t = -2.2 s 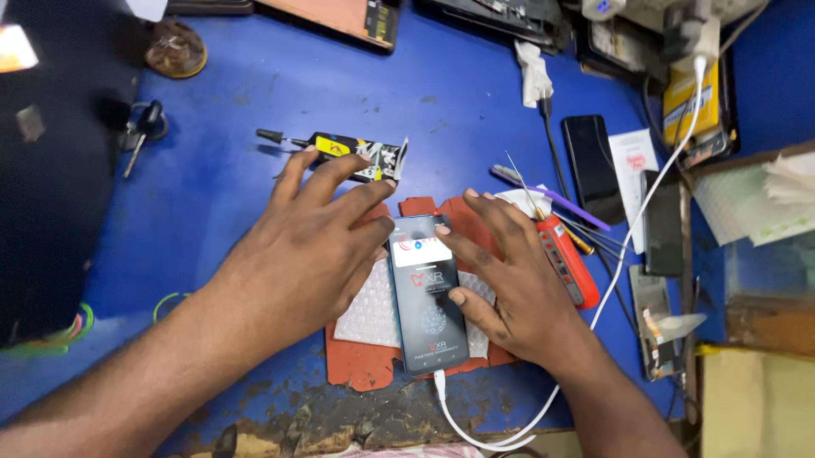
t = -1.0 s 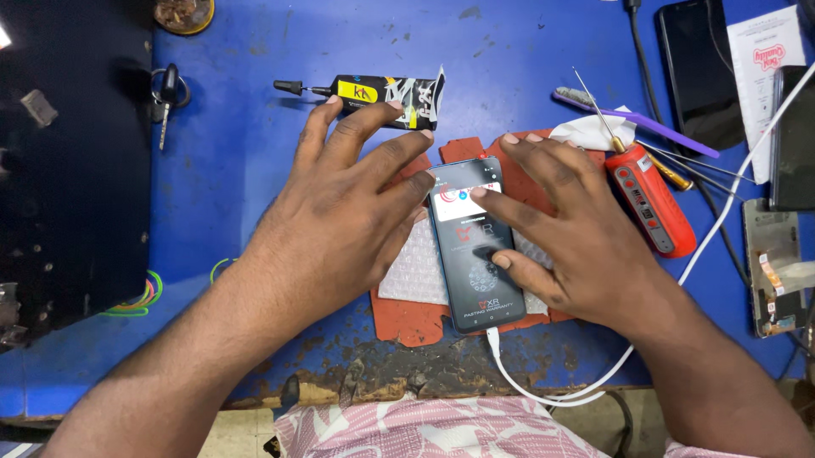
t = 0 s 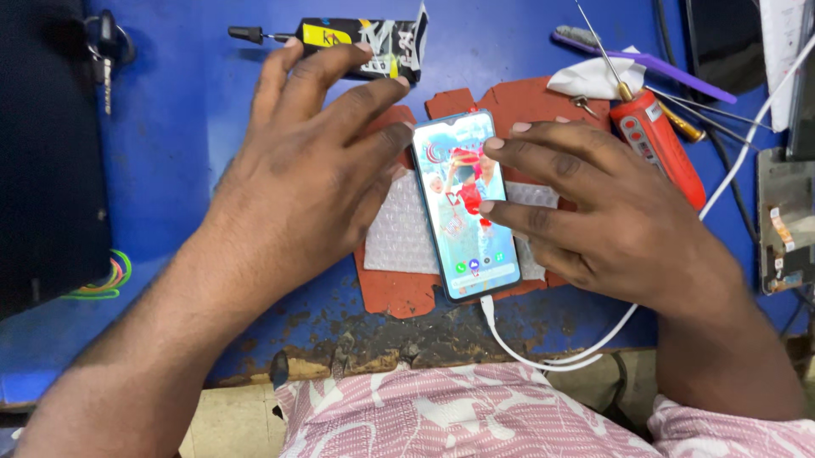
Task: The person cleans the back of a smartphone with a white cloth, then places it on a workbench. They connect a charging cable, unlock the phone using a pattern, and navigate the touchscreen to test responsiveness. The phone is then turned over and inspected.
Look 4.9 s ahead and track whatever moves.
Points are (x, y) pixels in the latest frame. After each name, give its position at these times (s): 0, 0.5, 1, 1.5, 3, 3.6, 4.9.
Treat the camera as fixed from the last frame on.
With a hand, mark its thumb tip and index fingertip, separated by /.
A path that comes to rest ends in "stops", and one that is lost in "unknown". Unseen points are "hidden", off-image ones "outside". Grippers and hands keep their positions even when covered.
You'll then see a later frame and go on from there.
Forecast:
left hand: (394, 173)/(402, 129) (392, 168)/(393, 138) (375, 153)/(383, 118) (376, 156)/(381, 124) (375, 157)/(383, 125) (382, 157)/(391, 128) (386, 165)/(389, 134)
right hand: (521, 243)/(495, 207) (531, 294)/(518, 267) (499, 312)/(499, 270) (474, 333)/(467, 280) (471, 345)/(463, 296) (505, 325)/(505, 290) (519, 255)/(520, 198)

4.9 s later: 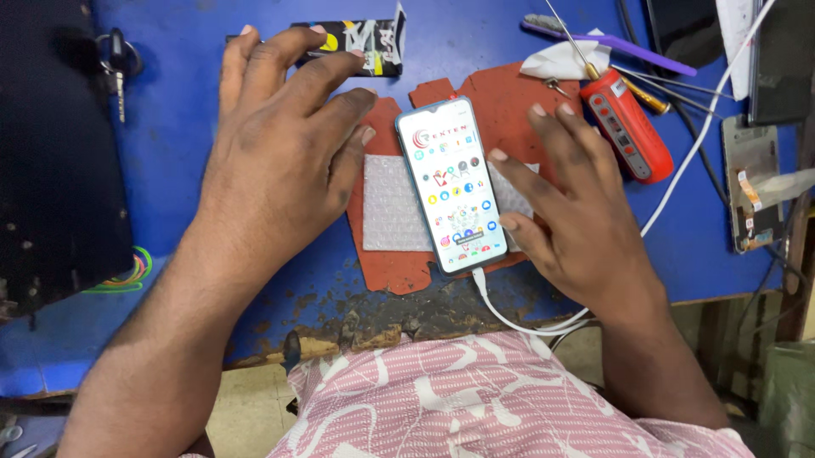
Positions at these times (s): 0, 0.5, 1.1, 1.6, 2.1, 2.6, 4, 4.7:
right hand: (499, 221)/(497, 165) (497, 244)/(486, 212) (516, 287)/(499, 262) (515, 285)/(493, 264) (510, 290)/(487, 271) (521, 270)/(505, 250) (503, 209)/(473, 180) (509, 192)/(476, 170)

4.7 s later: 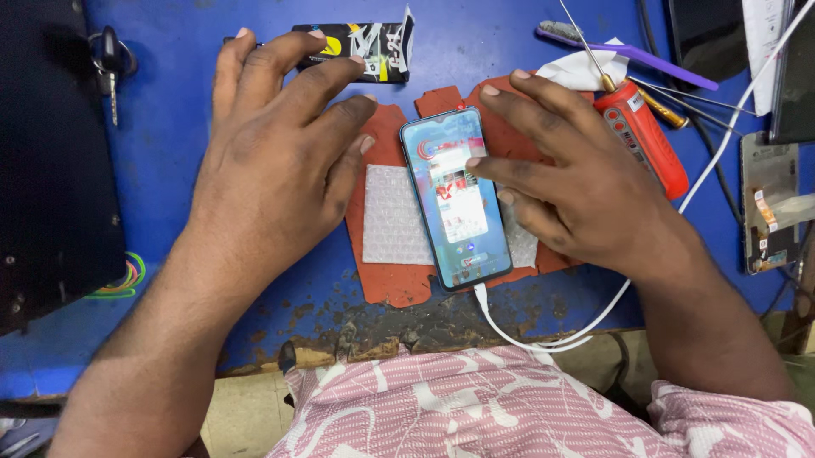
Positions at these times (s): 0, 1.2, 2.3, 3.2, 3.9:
right hand: (513, 201)/(480, 178) (475, 179)/(458, 113) (502, 229)/(472, 212) (509, 199)/(484, 169) (501, 221)/(470, 190)

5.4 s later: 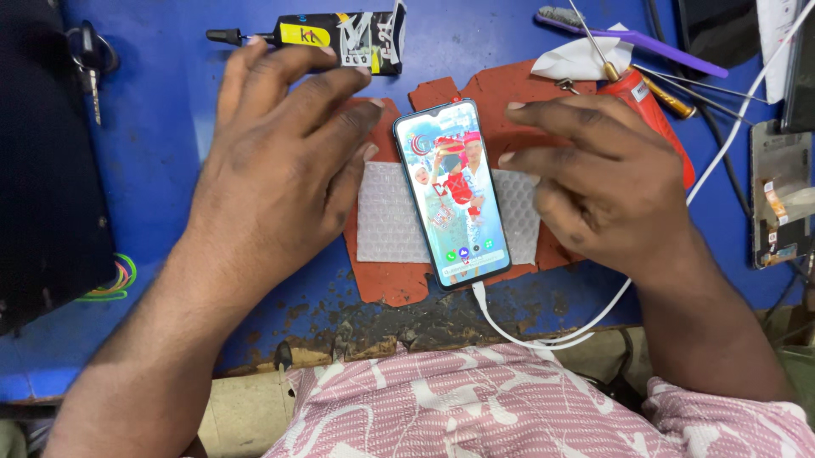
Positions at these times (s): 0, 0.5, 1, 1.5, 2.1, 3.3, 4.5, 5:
blue smartphone with printed screen film: (452, 195) (452, 195) (450, 199) (450, 206) (463, 215) (515, 178) (477, 152) (466, 139)
white charging cable: (689, 201) (689, 201) (689, 201) (689, 201) (679, 280) (711, 269) (703, 276) (701, 274)
left hand: (364, 150)/(375, 109) (380, 163)/(390, 105) (411, 176)/(408, 82) (430, 181)/(413, 108) (439, 195)/(413, 99) (507, 204)/(512, 171) (473, 186)/(474, 154) (466, 175)/(465, 142)
right hand: (546, 175)/(517, 160) (516, 166)/(512, 146) (459, 227)/(484, 122) (458, 239)/(492, 107) (475, 238)/(534, 78) (531, 212)/(622, 78) (510, 225)/(513, 155) (525, 204)/(512, 147)

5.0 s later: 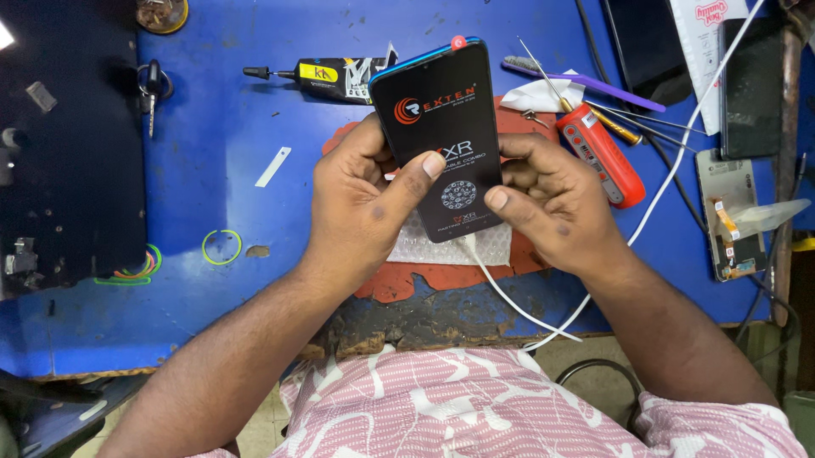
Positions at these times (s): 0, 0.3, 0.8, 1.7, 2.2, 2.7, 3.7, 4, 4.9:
white charging cable: (633, 237) (633, 237) (632, 236) (633, 238) (643, 216) (641, 230) (658, 205) (646, 218) (646, 221)
left hand: (437, 161)/(437, 137) (435, 160)/(438, 133) (434, 161)/(435, 134) (435, 164)/(433, 140) (442, 167)/(441, 137) (441, 151)/(440, 120) (439, 149)/(437, 128) (420, 139)/(426, 122) (432, 151)/(434, 128)
right hand: (493, 195)/(480, 149) (501, 186)/(481, 150) (501, 187)/(481, 150) (502, 188)/(484, 153) (526, 157)/(511, 120) (489, 207)/(503, 115) (511, 157)/(488, 123) (494, 190)/(467, 145) (504, 176)/(478, 136)

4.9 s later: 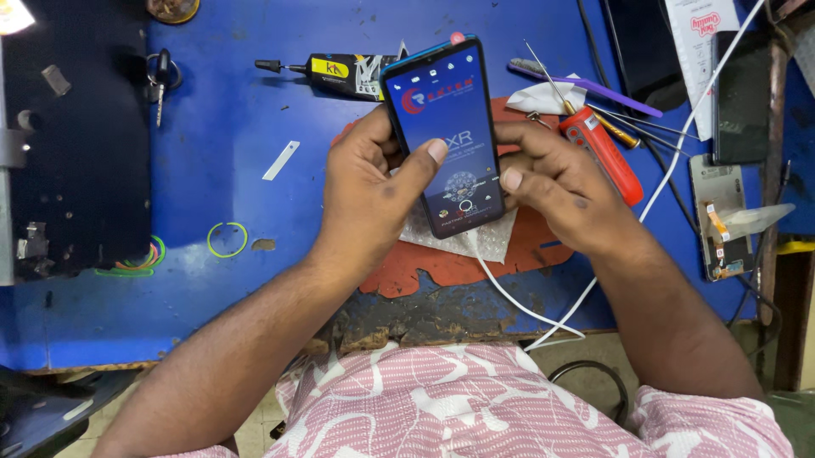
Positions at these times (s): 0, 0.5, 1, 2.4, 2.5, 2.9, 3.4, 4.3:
blue smartphone with printed screen film: (447, 140) (468, 152) (466, 153) (459, 151) stops
white charging cable: (643, 216) (626, 258) (617, 271) (654, 217) (653, 217) (654, 216) (661, 215) (615, 277)
left hand: (441, 147)/(442, 125) (462, 161)/(464, 136) (459, 162)/(460, 134) (451, 162)/(454, 127) stops
right hand: (508, 173)/(482, 135) (502, 65)/(502, 44) (499, 100)/(509, 94) (482, 131)/(496, 117) (482, 133)/(496, 119) (485, 135)/(498, 124) (493, 130)/(504, 114) (524, 107)/(533, 68)

